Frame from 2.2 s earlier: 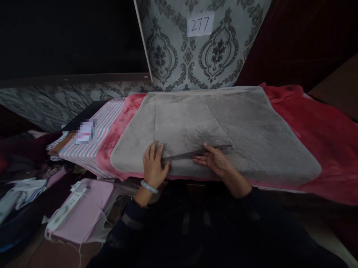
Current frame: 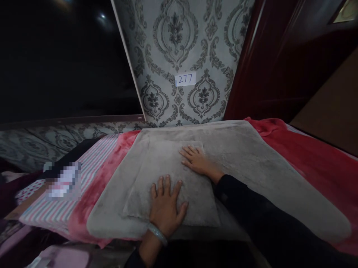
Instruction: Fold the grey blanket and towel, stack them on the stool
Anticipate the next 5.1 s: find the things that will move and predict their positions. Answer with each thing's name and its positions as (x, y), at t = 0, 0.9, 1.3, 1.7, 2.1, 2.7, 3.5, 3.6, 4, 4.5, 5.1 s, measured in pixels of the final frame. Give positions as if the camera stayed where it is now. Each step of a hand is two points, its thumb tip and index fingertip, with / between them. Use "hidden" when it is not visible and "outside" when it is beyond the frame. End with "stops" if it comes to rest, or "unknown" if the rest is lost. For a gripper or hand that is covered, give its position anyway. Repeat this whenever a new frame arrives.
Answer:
left hand: (184, 202)/(180, 182) (184, 207)/(179, 185) (171, 210)/(170, 188) (173, 212)/(170, 188) (162, 206)/(157, 186) (165, 212)/(156, 188) (159, 200)/(154, 183) (157, 199)/(153, 183) (180, 175)/(182, 163) (200, 158)/(197, 149) (159, 150)/(153, 145)
right hand: (181, 163)/(179, 153) (164, 158)/(162, 150) (156, 157)/(153, 151) (156, 151)/(155, 145) (146, 169)/(143, 162) (150, 156)/(148, 149) (205, 158)/(204, 148) (205, 158)/(203, 148) (202, 157)/(198, 148) stops

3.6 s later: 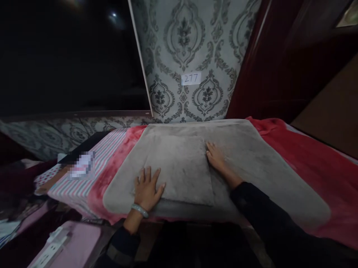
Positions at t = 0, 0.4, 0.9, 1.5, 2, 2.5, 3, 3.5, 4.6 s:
left hand: (162, 183)/(158, 170) (183, 164)/(185, 154) (201, 151)/(198, 144) (164, 143)/(158, 139) (192, 148)/(191, 141) (194, 150)/(192, 141) (193, 149)/(192, 141) (171, 144)/(168, 139) (147, 179)/(147, 169)
right hand: (206, 152)/(205, 143) (203, 151)/(200, 142) (203, 152)/(199, 145) (203, 151)/(200, 144) (205, 147)/(203, 140) (201, 138)/(200, 140) (201, 138)/(198, 134) (190, 149)/(191, 142) (197, 183)/(193, 171)

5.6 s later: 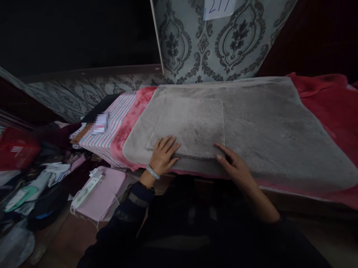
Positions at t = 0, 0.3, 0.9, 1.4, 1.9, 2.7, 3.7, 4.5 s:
left hand: (179, 157)/(180, 144) (176, 154)/(183, 145) (175, 151)/(184, 147) (187, 149)/(191, 134) (204, 152)/(207, 137) (204, 153)/(207, 138) (173, 158)/(176, 142) (179, 158)/(177, 143)
right hand: (217, 155)/(213, 144) (217, 151)/(211, 145) (222, 150)/(214, 147) (203, 150)/(199, 135) (206, 113)/(208, 102) (199, 117)/(200, 106) (219, 147)/(224, 133) (189, 161)/(184, 145)

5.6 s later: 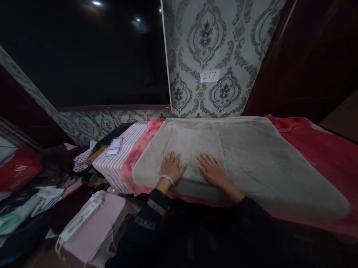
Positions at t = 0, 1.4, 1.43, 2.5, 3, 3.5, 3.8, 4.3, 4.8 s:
left hand: (185, 165)/(179, 155) (189, 136)/(189, 131) (191, 137)/(191, 132) (199, 145)/(198, 137) (194, 140)/(197, 136) (199, 143)/(200, 136) (200, 142)/(200, 135) (190, 174)/(192, 161) (176, 180)/(178, 166)
right hand: (199, 167)/(196, 158) (198, 137)/(196, 133) (198, 138)/(196, 133) (199, 139)/(197, 134) (199, 145)/(196, 137) (209, 186)/(201, 172) (215, 178)/(215, 164) (224, 175)/(226, 163) (220, 177)/(218, 176)

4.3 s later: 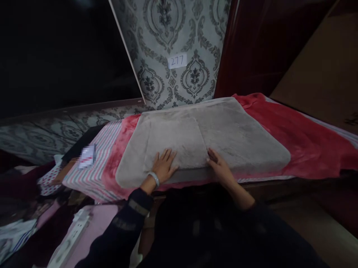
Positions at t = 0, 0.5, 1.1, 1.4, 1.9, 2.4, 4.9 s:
small grey plush towel: (175, 141) (177, 144) (176, 144) (177, 144) (177, 145) (177, 147) (187, 149)
left hand: (177, 166)/(176, 153) (164, 176)/(163, 161) (163, 175)/(161, 161) (157, 175)/(151, 160) (152, 177)/(153, 170) (148, 176)/(147, 178) (167, 142)/(170, 139)
right hand: (206, 159)/(206, 148) (203, 162)/(201, 161) (189, 160)/(190, 160) (188, 163)/(191, 162) (194, 164)/(198, 165) (220, 166)/(218, 165) (208, 141)/(204, 136)

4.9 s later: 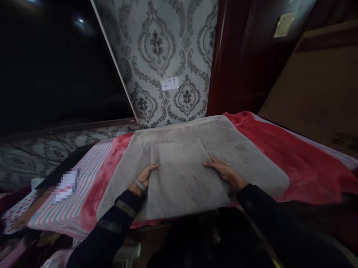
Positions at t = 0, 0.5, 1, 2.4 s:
small grey plush towel: (182, 175) (190, 168) outside hidden
right hand: (204, 164)/(200, 157) (227, 160)/(218, 147) unknown

